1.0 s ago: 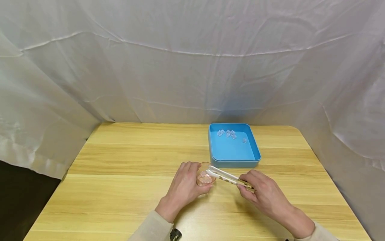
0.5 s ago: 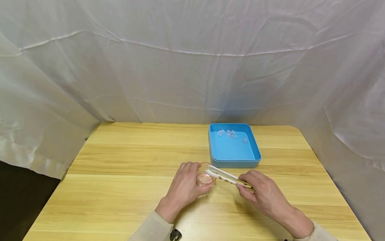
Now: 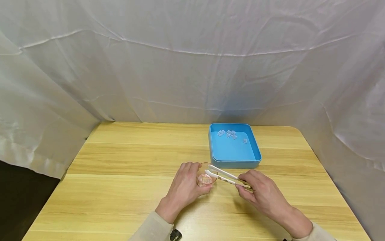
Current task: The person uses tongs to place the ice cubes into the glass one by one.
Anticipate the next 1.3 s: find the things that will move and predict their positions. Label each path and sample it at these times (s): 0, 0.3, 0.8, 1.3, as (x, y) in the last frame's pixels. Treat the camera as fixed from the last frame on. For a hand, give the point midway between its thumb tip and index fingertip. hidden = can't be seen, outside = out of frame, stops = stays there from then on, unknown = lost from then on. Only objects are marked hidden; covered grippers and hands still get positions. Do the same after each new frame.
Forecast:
white and gold tongs: (229, 177) (230, 174) (240, 154) (248, 147)
right hand: (237, 183) (239, 179) (251, 162) (259, 154)

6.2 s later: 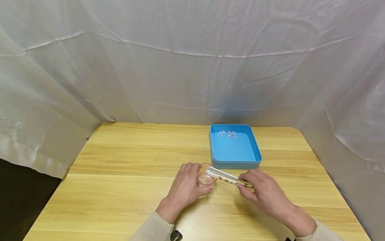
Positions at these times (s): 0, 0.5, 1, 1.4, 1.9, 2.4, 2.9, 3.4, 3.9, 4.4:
white and gold tongs: (229, 178) (229, 178) (229, 178) (229, 178) (229, 178) (229, 178) (229, 178) (232, 173) (243, 150) (250, 142)
right hand: (239, 183) (239, 184) (239, 184) (239, 184) (239, 185) (239, 185) (239, 184) (241, 179) (252, 159) (260, 149)

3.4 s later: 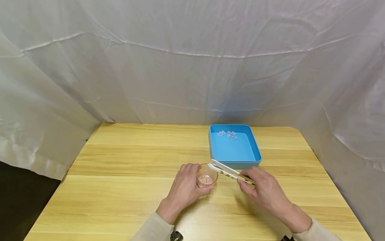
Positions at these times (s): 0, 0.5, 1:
white and gold tongs: (232, 173) (243, 150) (250, 142)
right hand: (241, 178) (252, 159) (259, 149)

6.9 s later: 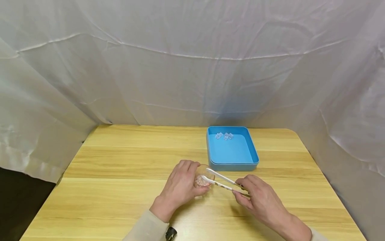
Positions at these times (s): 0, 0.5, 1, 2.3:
white and gold tongs: (226, 182) (231, 169) (245, 141) (239, 140)
right hand: (236, 188) (242, 176) (256, 150) (250, 148)

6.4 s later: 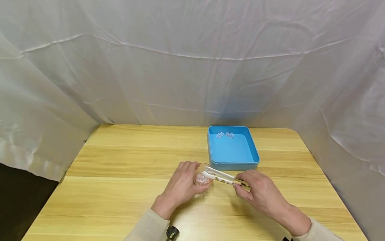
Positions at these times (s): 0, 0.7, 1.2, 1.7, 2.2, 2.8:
white and gold tongs: (226, 177) (226, 178) (226, 177) (231, 161) (239, 144) (241, 139)
right hand: (237, 183) (236, 184) (236, 183) (242, 168) (251, 152) (252, 147)

